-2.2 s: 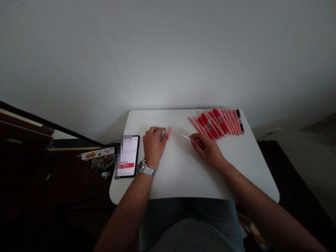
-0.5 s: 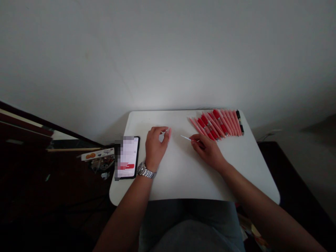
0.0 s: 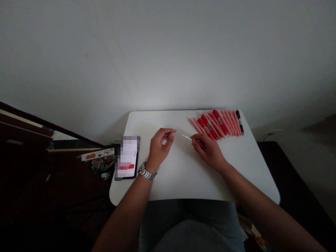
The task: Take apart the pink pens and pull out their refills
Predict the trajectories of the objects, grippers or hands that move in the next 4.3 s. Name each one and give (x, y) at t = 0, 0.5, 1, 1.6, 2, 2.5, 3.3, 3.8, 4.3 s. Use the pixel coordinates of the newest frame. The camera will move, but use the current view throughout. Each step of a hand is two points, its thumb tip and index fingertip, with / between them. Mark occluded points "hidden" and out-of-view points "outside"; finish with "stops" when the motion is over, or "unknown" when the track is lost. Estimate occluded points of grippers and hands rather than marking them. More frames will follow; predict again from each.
thin white pen refill: (187, 137) (186, 137) (185, 140) (185, 140) (182, 139) (177, 134) (160, 130) (161, 132) (162, 136)
left hand: (174, 135)/(176, 132) (184, 144)/(183, 139) (186, 144)/(185, 141) (186, 144)/(184, 142) (184, 140)/(181, 139) (171, 132)/(169, 132) (161, 131)/(159, 125) (160, 134)/(161, 131) (161, 134)/(163, 132)

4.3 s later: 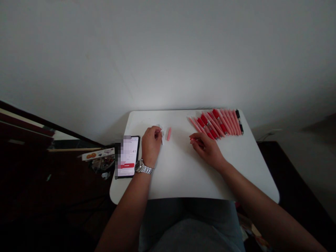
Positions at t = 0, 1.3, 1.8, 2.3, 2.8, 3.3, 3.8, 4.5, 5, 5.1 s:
pink pen barrel: (195, 139) (195, 139) (192, 141) (191, 142) (190, 143) (187, 137) stops
thin white pen refill: (161, 134) (165, 133) (164, 125) stops
left hand: (161, 133)/(162, 131) (163, 135)/(166, 130) (163, 133)/(165, 129) (183, 143)/(184, 139) (185, 144)/(187, 142) (178, 138)/(179, 135) (177, 137)/(177, 134) (176, 139)/(178, 135) stops

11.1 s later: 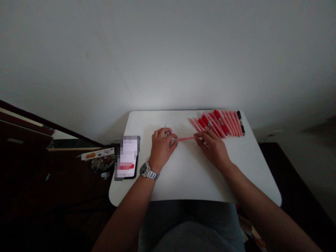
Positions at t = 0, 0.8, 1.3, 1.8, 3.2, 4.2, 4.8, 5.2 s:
left hand: (177, 141)/(178, 139) (177, 142)/(178, 138) (178, 142)/(178, 138) (178, 141)/(178, 139) (176, 141)/(177, 138) (176, 137)/(175, 137) (163, 130)/(164, 137) (162, 130)/(162, 137)
right hand: (197, 139)/(194, 137) (199, 138)/(195, 136) (198, 138)/(196, 136) (198, 138)/(196, 136) (192, 144)/(189, 142) (191, 144)/(189, 143) (195, 141)/(198, 144) (195, 141)/(198, 146)

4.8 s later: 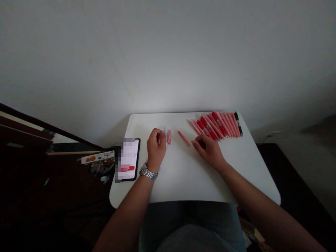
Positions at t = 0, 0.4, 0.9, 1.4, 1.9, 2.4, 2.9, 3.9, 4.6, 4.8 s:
pink pen barrel: (184, 139) (184, 139) (184, 139) (183, 138) (183, 139) (186, 138) (186, 141) (190, 143) (190, 140) (190, 139)
translucent pink pen cap: (168, 137) (168, 137) (168, 137) (168, 135) (168, 133) (171, 135) (179, 140) (185, 142) (186, 138) (186, 138)
left hand: (163, 132)/(163, 139) (162, 132)/(161, 139) (161, 131)/(161, 139) (166, 132)/(165, 138) (170, 135)/(168, 138) (172, 137)/(171, 135) (177, 140)/(177, 135) (181, 142)/(181, 142) (174, 140)/(174, 139) (174, 142)/(174, 140)
right hand: (193, 142)/(197, 146) (193, 142)/(197, 148) (194, 142)/(198, 147) (189, 142)/(189, 141) (188, 143)/(189, 143) (194, 141)/(194, 141) (192, 143)/(192, 143) (190, 145)/(189, 144) (193, 142)/(192, 141) (193, 142)/(192, 141)

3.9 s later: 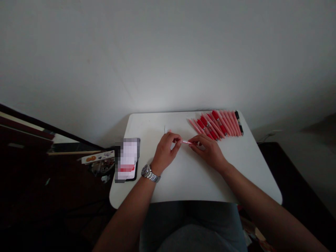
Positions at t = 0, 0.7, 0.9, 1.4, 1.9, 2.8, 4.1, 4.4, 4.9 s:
translucent pink pen cap: (185, 141) (187, 138) (187, 137) (187, 137) (186, 138) (185, 139) (188, 138) (192, 137) (194, 137)
left hand: (182, 142)/(182, 142) (174, 140)/(175, 138) (175, 142)/(174, 140) (175, 141)/(175, 140) (174, 137)/(174, 135) (179, 140)/(181, 138) (177, 139)/(179, 137) (174, 138)/(176, 136) (171, 140)/(172, 139)
right hand: (191, 145)/(190, 144) (193, 142)/(192, 141) (194, 141)/(193, 140) (193, 141)/(192, 140) (193, 142)/(193, 141) (193, 143)/(192, 141) (192, 143)/(191, 141) (192, 143)/(194, 140) (193, 142)/(195, 139)

